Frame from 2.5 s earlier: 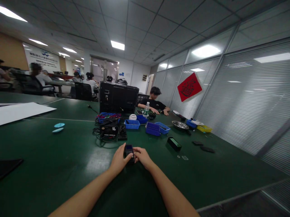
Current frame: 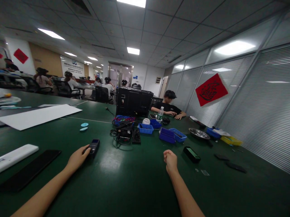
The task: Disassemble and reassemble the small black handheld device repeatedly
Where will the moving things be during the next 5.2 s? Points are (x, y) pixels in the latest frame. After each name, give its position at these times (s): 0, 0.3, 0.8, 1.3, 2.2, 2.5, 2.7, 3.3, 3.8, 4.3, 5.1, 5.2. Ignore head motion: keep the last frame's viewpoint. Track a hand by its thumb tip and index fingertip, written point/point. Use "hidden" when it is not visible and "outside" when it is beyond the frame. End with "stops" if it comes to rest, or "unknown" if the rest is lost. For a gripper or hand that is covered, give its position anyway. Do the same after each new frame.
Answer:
black handheld device casing: (94, 148) (106, 151) (128, 153) (146, 154) (163, 152) (165, 150) (171, 144) (154, 152) (155, 152) (151, 156) (153, 161) (153, 161)
left hand: (89, 148)/(89, 146) (102, 152)/(102, 149) (126, 155)/(125, 150) (141, 161)/(143, 156) (141, 163)/(142, 157) (141, 164)/(142, 157) (141, 164)/(142, 157) (141, 164)/(142, 158) (141, 164)/(142, 158) (143, 167)/(147, 156) (150, 171)/(156, 165) (147, 166)/(152, 158)
right hand: (166, 156)/(165, 154) (164, 156)/(162, 155) (158, 158)/(156, 158) (150, 155)/(153, 149) (162, 157)/(168, 149) (164, 154)/(170, 147) (169, 148)/(176, 142) (155, 154)/(157, 152) (159, 156)/(159, 152) (167, 151)/(165, 153) (163, 154)/(165, 151) (164, 153)/(166, 150)

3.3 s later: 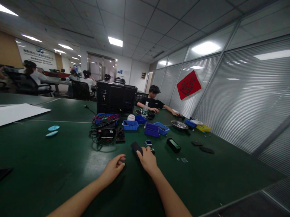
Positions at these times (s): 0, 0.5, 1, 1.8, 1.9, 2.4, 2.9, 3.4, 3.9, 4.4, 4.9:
black handheld device casing: (137, 149) (139, 149) (135, 154) (137, 159) (137, 159) (135, 159) (135, 161) (136, 161) (136, 164) stops
green circuit board with small screen: (150, 146) (150, 146) (148, 146) (145, 149) (145, 148) (145, 148) (144, 149) (145, 150) (145, 150) (139, 151) (136, 156)
left hand: (124, 164)/(126, 157) (124, 164)/(126, 157) (126, 166)/(130, 155) (133, 170)/(140, 163) (130, 165)/(136, 156) (130, 164)/(132, 159) (130, 165)/(131, 161) (130, 166)/(131, 151) (131, 170)/(132, 159) (130, 168)/(130, 158) (130, 168)/(130, 157)
right hand: (139, 151)/(142, 148) (144, 152)/(143, 148) (151, 146)/(149, 148) (147, 149)/(149, 146) (148, 148)/(150, 144) (149, 151)/(148, 149) (148, 152)/(146, 147) (145, 153)/(148, 148) (149, 155)/(149, 151) (143, 158)/(140, 150) (141, 162)/(138, 154)

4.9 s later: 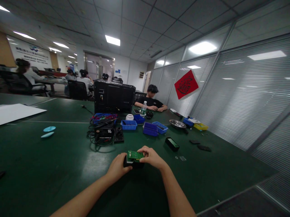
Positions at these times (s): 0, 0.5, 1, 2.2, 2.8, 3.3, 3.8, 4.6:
black handheld device casing: (134, 163) (134, 162) (134, 159) (138, 151) (131, 151) (131, 154) (124, 153) (106, 158)
left hand: (129, 168)/(129, 156) (129, 168)/(129, 158) (127, 164)/(127, 152) (125, 162)/(126, 152) (124, 161)/(126, 151) (121, 162)/(126, 148) (127, 160)/(122, 146) (106, 166)/(101, 153)
right hand: (141, 161)/(138, 153) (139, 164)/(136, 155) (138, 165)/(136, 155) (140, 158)/(141, 148) (134, 157)/(132, 149) (138, 153)/(135, 148) (131, 161)/(127, 154) (132, 161)/(128, 158)

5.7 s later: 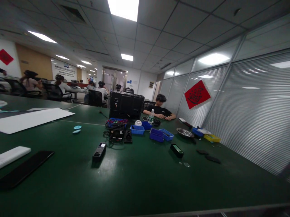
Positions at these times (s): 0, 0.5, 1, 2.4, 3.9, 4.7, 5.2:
black handheld device casing: (99, 153) (99, 153) (99, 153) (82, 146) (147, 148) (136, 151) (134, 152)

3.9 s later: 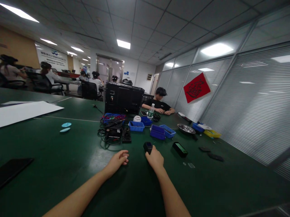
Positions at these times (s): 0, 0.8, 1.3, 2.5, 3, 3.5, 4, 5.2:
black handheld device casing: (148, 148) (136, 152) (134, 154) (138, 156) (142, 160) stops
green circuit board with small screen: hidden (149, 151) (148, 148) (154, 148) (154, 149) (156, 148) (155, 148) (142, 158)
left hand: (128, 157)/(128, 152) (130, 160)/(131, 152) (135, 164)/(135, 161) (135, 159)/(135, 146) (135, 162)/(138, 155) (136, 164)/(136, 149) stops
right hand: (148, 152)/(153, 147) (141, 148)/(138, 150) (147, 149)/(144, 151) (153, 152)/(155, 146) (157, 148)/(158, 147) (157, 151)/(160, 148) (156, 151)/(158, 146) (146, 163)/(144, 154)

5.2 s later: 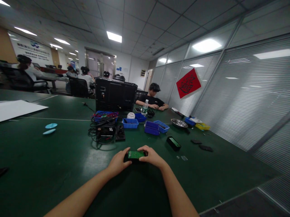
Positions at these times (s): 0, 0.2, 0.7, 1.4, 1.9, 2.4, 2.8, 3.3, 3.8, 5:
black handheld device casing: (136, 157) (135, 156) (147, 145) (142, 148) (141, 149) (135, 150) (137, 152) (128, 153) (128, 153) (126, 152)
green circuit board with small screen: (136, 155) (135, 154) (146, 143) (138, 149) hidden hidden hidden hidden hidden hidden
left hand: (129, 163)/(130, 148) (128, 161)/(129, 147) (127, 158)/(128, 148) (128, 158)/(130, 151) (128, 158)/(130, 151) (128, 158)/(130, 152) (129, 156)/(129, 149) (131, 159)/(126, 143) (131, 161)/(126, 143) (125, 158)/(121, 143)
right hand: (141, 160)/(138, 151) (140, 160)/(138, 151) (148, 145)/(150, 146) (142, 152)/(145, 143) (143, 152)/(144, 145) (136, 152)/(138, 150) (141, 148)/(139, 148) (134, 156)/(132, 151) (135, 158)/(128, 147) (142, 152)/(138, 147)

